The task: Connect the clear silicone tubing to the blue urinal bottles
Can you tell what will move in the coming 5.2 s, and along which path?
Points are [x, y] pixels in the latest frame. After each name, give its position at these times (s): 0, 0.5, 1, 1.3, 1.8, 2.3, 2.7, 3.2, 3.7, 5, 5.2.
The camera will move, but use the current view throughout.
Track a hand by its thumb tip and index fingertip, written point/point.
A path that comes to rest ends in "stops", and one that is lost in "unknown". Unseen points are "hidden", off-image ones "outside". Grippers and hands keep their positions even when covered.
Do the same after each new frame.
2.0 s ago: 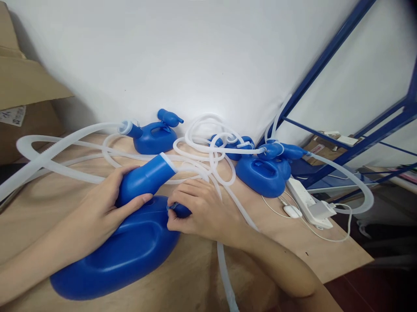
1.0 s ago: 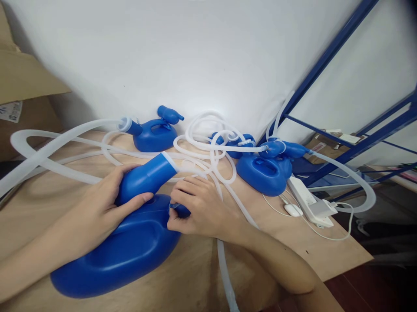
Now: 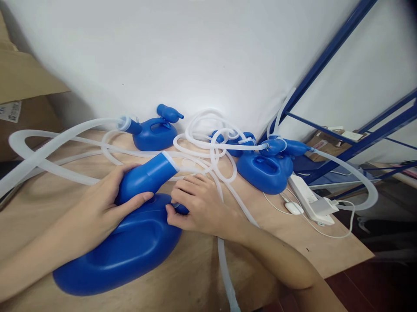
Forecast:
blue urinal funnel cup with handle: [146, 178] [147, 178] [146, 178] [149, 177] [149, 176] [147, 175] [118, 164] [148, 134] [191, 139] [247, 168] [244, 180]
blue urinal bottle: [122, 244] [118, 251] [115, 266] [123, 260] [129, 282] [142, 286] hidden hidden hidden hidden hidden
translucent funnel lid: hidden hidden hidden hidden hidden hidden hidden [190, 170] [236, 146] [325, 170] [326, 183]
left hand: [149, 190]/[144, 165] [150, 188]/[144, 166] [151, 187]/[146, 166] [154, 188]/[144, 165] [153, 185]/[147, 162] [153, 183]/[144, 163] [122, 170]/[114, 149] [149, 152]/[134, 112] [203, 156]/[193, 116] [257, 178]/[226, 144] [251, 173]/[227, 158]
right hand: [171, 202]/[175, 207] [170, 207]/[173, 206] [206, 212]/[184, 188] [201, 211]/[185, 188] [198, 212]/[185, 185] [203, 211]/[185, 181] [193, 178]/[186, 165] [190, 177]/[190, 175] [242, 152]/[242, 156] [392, 234]/[290, 104] [365, 270]/[282, 113]

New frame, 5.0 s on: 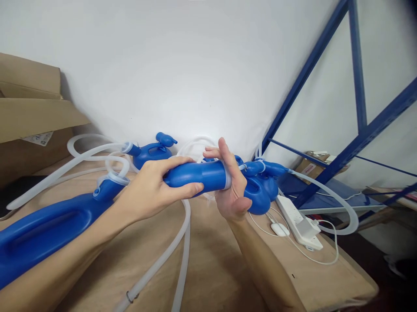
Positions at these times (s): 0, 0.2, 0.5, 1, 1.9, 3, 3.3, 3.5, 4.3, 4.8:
blue urinal funnel cup with handle: [197, 177] [193, 184] [196, 184] [199, 177] [201, 172] [199, 174] [199, 174] [202, 180] [197, 175] [195, 174]
left hand: [204, 184]/[194, 162] [199, 180]/[195, 173] [201, 172]/[203, 178] [208, 192]/[198, 159] [198, 187]/[206, 167] [186, 176]/[209, 176] [186, 178]/[209, 178] [189, 181]/[212, 183] [184, 177]/[208, 177] [184, 178]/[208, 177]
right hand: [249, 207]/[216, 139] [231, 225]/[209, 144] [226, 218]/[218, 145] [238, 142]/[203, 138] [238, 141]/[207, 136] [217, 150]/[214, 157] [219, 149]/[219, 161] [219, 150]/[222, 159] [217, 153]/[214, 150] [218, 151]/[217, 155]

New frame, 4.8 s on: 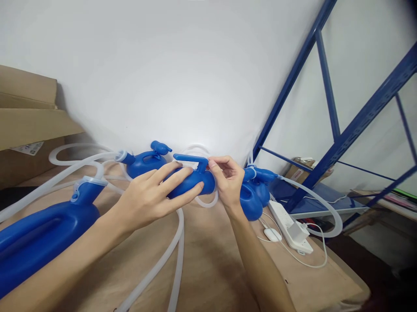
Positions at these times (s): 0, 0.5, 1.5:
right hand: [210, 160]/[209, 163] [200, 164]/[200, 163] [195, 166]/[196, 165]

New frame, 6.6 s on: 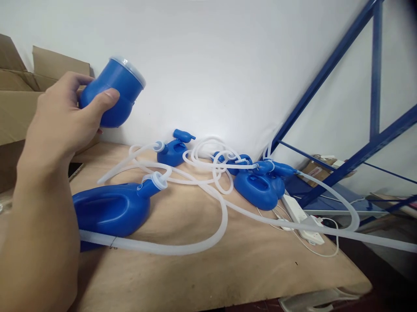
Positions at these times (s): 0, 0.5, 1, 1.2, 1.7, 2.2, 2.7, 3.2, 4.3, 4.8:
blue urinal funnel cup with handle: [112, 94] [138, 109] [137, 99] [123, 90] [126, 99] [139, 104] [147, 106] [182, 127] [211, 153] [242, 183]
clear silicone tube with wire clip: hidden hidden hidden [277, 272] [247, 234] [249, 237] [249, 234] [250, 232] [262, 235] [270, 240]
translucent funnel lid: [128, 69] [155, 93] [135, 61] [106, 42] [85, 81] [104, 88] [115, 95] [159, 119] [179, 152] hidden
left hand: [113, 98]/[99, 86] [141, 113]/[128, 100] [150, 105]/[145, 93] [135, 93]/[139, 86] [135, 95]/[124, 89] [148, 103]/[133, 98] [159, 106]/[129, 95] [190, 129]/[165, 119] [205, 181]/[200, 136] [206, 186]/[203, 179]

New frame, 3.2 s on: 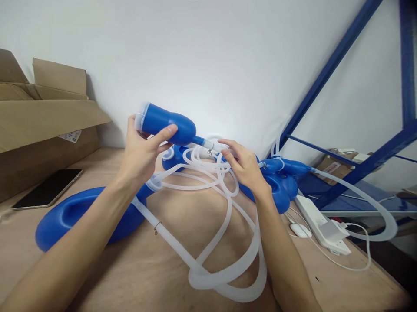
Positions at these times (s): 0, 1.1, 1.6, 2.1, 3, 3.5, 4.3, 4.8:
blue urinal funnel cup with handle: [169, 125] [201, 153] [242, 187] [226, 174] [193, 149] [213, 162] [235, 174] [202, 155]
clear silicone tube with wire clip: [255, 245] [267, 254] [279, 260] [276, 260] [283, 268] [285, 274] [287, 277] [291, 270]
translucent funnel lid: [141, 118] [162, 153] hidden hidden [158, 140] [175, 166] [196, 181] [160, 159]
left hand: [177, 126]/[151, 117] [197, 186]/[185, 133] [202, 191]/[196, 183] unknown
right hand: [222, 150]/[216, 142] [250, 148]/[242, 172] [249, 159]/[273, 181] [237, 158]/[254, 180] [234, 165]/[227, 162] [258, 157]/[254, 178] [283, 148]/[266, 174] [243, 171]/[237, 155]

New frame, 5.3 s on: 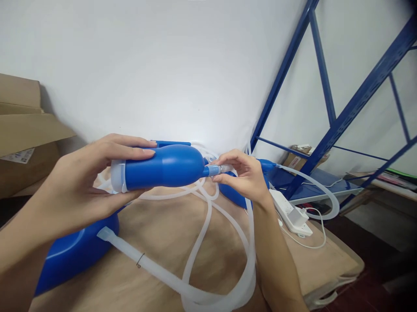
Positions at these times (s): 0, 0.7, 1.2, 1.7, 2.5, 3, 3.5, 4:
blue urinal funnel cup with handle: [165, 167] [169, 171] [170, 172] [178, 188] [178, 178] [158, 172] [159, 173] [162, 171]
translucent funnel lid: [118, 176] [125, 180] [130, 180] [136, 206] [141, 178] [115, 170] [118, 169] [123, 173]
left hand: [150, 188]/[151, 157] [149, 187]/[160, 164] [141, 183]/[168, 167] [168, 208]/[176, 172] [177, 187]/[169, 170] [154, 180]/[154, 163] [155, 179]/[155, 163] [166, 179]/[154, 165]
right hand: [210, 179]/[215, 166] [219, 182]/[223, 174] [213, 175]/[206, 182] [215, 152]/[221, 185] [222, 155]/[213, 171] [211, 166]/[210, 155] [212, 168]/[209, 159] [205, 165]/[201, 155]

